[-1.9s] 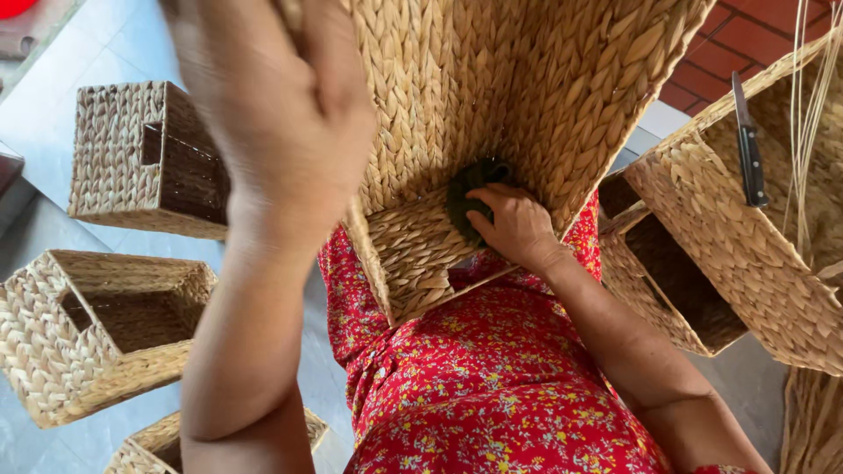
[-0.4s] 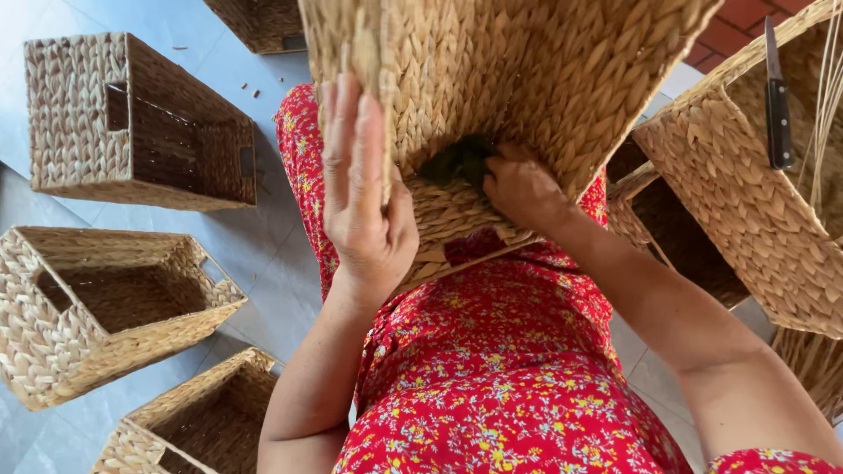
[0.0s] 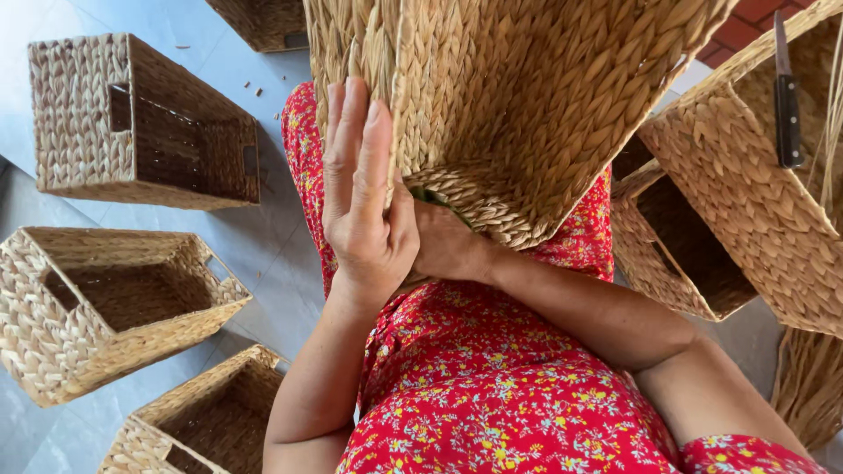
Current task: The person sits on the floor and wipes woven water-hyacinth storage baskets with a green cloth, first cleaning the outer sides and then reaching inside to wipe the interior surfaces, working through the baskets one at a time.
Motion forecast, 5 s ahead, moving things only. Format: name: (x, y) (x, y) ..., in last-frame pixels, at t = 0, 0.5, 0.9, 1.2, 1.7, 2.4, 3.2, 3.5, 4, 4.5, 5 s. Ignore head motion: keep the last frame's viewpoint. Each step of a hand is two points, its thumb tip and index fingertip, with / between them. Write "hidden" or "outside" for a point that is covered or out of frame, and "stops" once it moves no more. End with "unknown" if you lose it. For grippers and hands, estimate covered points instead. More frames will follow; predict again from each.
large woven water-hyacinth basket: (494, 86) (511, 85) (506, 83) (520, 69) (508, 89) (509, 95) outside outside (500, 24) (510, 73) (468, 118)
green cloth: (432, 200) (447, 177) (452, 171) (437, 176) (466, 170) (465, 173) (486, 171) (484, 167) (557, 137) (536, 163) (442, 177)
left hand: (387, 162)/(385, 109) (395, 164)/(400, 108) (393, 159)/(399, 100) (398, 150)/(408, 85) (403, 152)/(414, 91) (404, 155)/(417, 95) (415, 227)/(333, 193) (423, 216)/(349, 168) (258, 134)/(202, 35) (265, 130)/(164, 47) (279, 187)/(217, 150)
right hand: (403, 235)/(391, 206) (448, 216)/(446, 203) (480, 205)/(478, 192) (440, 212)/(438, 189) (484, 194)/(483, 169) (483, 208)/(481, 189) (505, 173)/(494, 150) (506, 162)/(497, 140) (588, 110)/(585, 82) (532, 136)/(531, 121) (477, 203)/(443, 185)

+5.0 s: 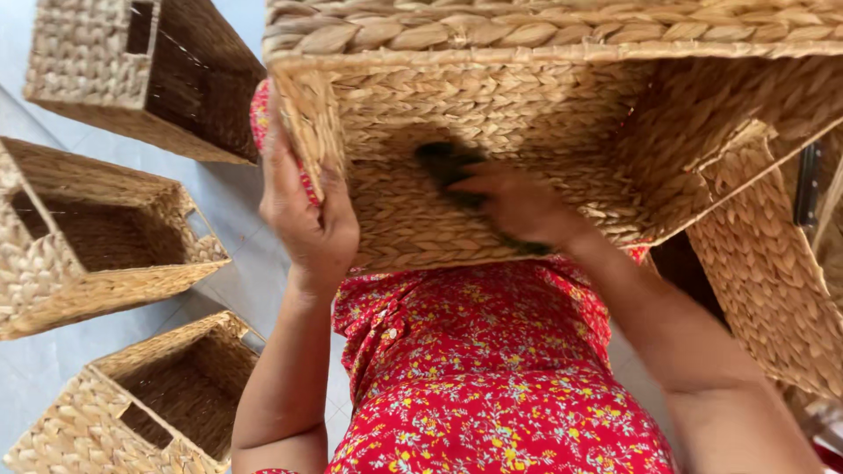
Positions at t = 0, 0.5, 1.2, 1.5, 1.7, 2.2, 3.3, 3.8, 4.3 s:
large woven water-hyacinth basket: (527, 125) (516, 119) (499, 118) (489, 114) (481, 116) (497, 111) (489, 112) (486, 115) (461, 111)
green cloth: (461, 178) (464, 179) (550, 171) (377, 200) (471, 165) (374, 199) (440, 171) (394, 194) (423, 184)
left hand: (322, 154)/(271, 103) (316, 145)/(272, 98) (313, 143)/(268, 98) (306, 141)/(259, 96) (312, 141)/(254, 95) (302, 133)/(265, 83) (308, 146)/(271, 99) (304, 143)/(263, 98) (465, 175)/(480, 151)
right hand: (490, 210)/(461, 186) (446, 221)/(432, 197) (529, 198)/(524, 178) (388, 253)/(369, 227) (506, 205)/(497, 183) (390, 234)/(369, 217) (486, 212)/(480, 185) (398, 226)/(390, 203) (417, 223)/(417, 180)

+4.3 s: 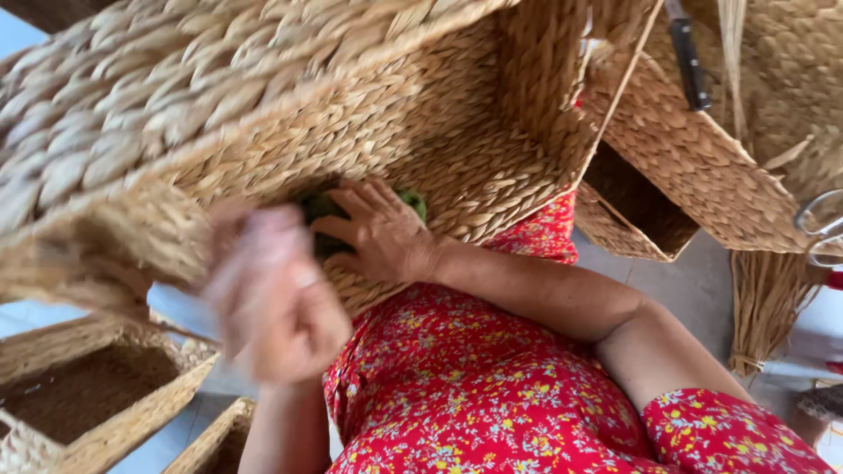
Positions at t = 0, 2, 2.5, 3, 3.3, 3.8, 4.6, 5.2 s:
large woven water-hyacinth basket: (329, 138) (313, 153) (312, 151) (308, 147) (312, 143) (320, 140) (317, 144) (339, 114)
green cloth: (345, 211) (314, 220) (314, 220) (314, 220) (314, 220) (314, 220) (314, 220) (306, 217)
metal scissors: (825, 230) hidden (564, 218) (504, 207) (675, 180) outside (816, 226) hidden
left hand: (304, 241)/(293, 221) (441, 178)/(435, 179) (445, 177)/(440, 176) (448, 177)/(445, 169) (438, 180)/(447, 161) (465, 240)/(471, 187) (452, 255)/(462, 219) (191, 272)/(53, 259)

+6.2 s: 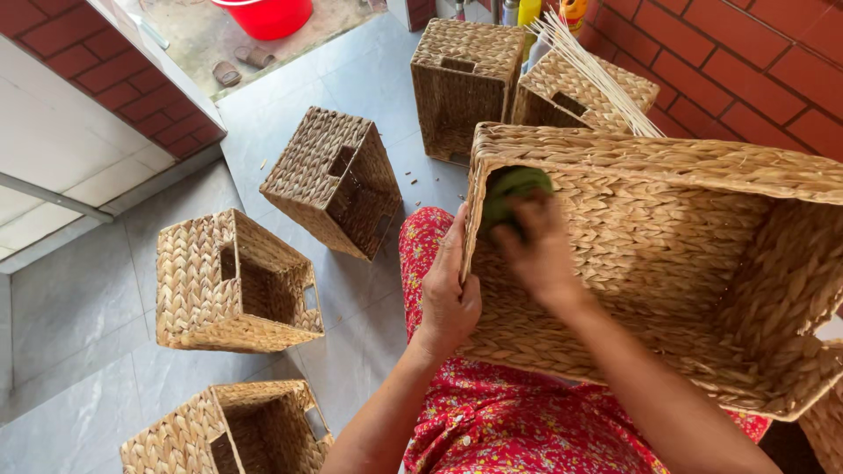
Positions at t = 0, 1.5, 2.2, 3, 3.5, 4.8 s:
large woven water-hyacinth basket: (652, 257) (643, 259) (641, 255) (639, 261) (658, 261) (677, 258)
green cloth: (514, 198) (720, 206) (705, 250) (588, 266) (601, 233) (589, 189)
left hand: (459, 275)/(457, 211) (473, 267)/(470, 215) (479, 268)/(475, 215) (473, 275)/(469, 217) (476, 272)/(472, 214) (481, 271)/(481, 218)
right hand: (510, 233)/(521, 206) (676, 228)/(698, 204) (663, 284)/(676, 260) (591, 315)/(576, 293) (582, 261)/(586, 237) (579, 227)/(583, 188)

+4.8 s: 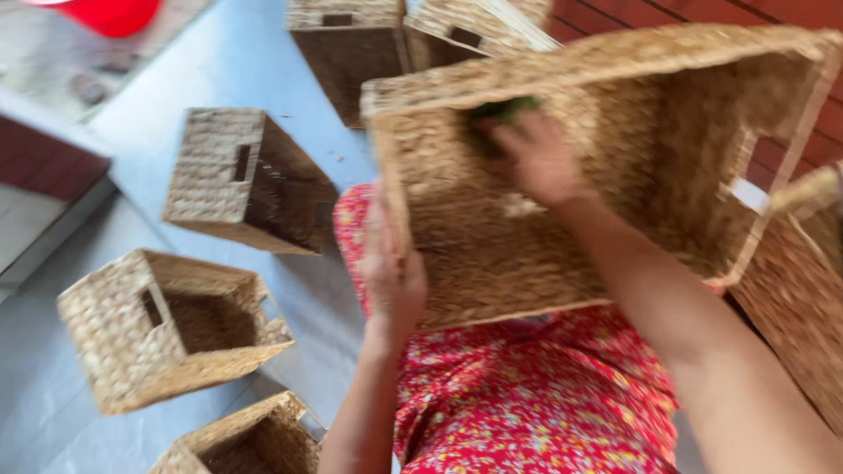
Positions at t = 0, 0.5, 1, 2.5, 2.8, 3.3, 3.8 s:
large woven water-hyacinth basket: (586, 178) (572, 189) stops
green cloth: (497, 124) (639, 107) stops
right hand: (498, 166)/(490, 124) (627, 133)/(633, 92) (625, 129)/(630, 93) (626, 128)/(631, 91) (627, 129)/(632, 91) (630, 131)/(633, 92) (617, 125)/(629, 85)

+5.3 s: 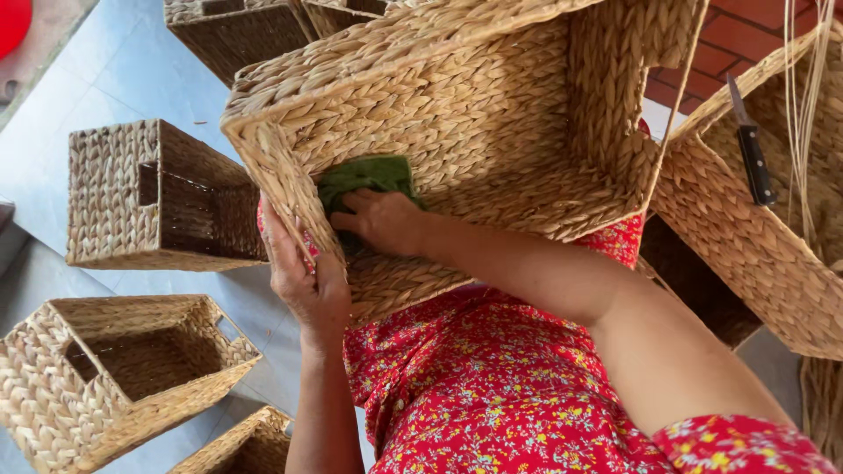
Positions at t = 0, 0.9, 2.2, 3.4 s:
large woven water-hyacinth basket: (468, 145) (480, 128) (464, 122) (478, 132)
green cloth: (366, 188) (404, 167) (394, 91) (540, 44)
left hand: (315, 251)/(264, 197) (322, 235)/(275, 178) (325, 231)/(278, 163) (332, 240)/(289, 176)
right hand: (362, 231)/(341, 223) (391, 213)/(369, 182) (413, 118)/(389, 85) (527, 67)/(522, 16)

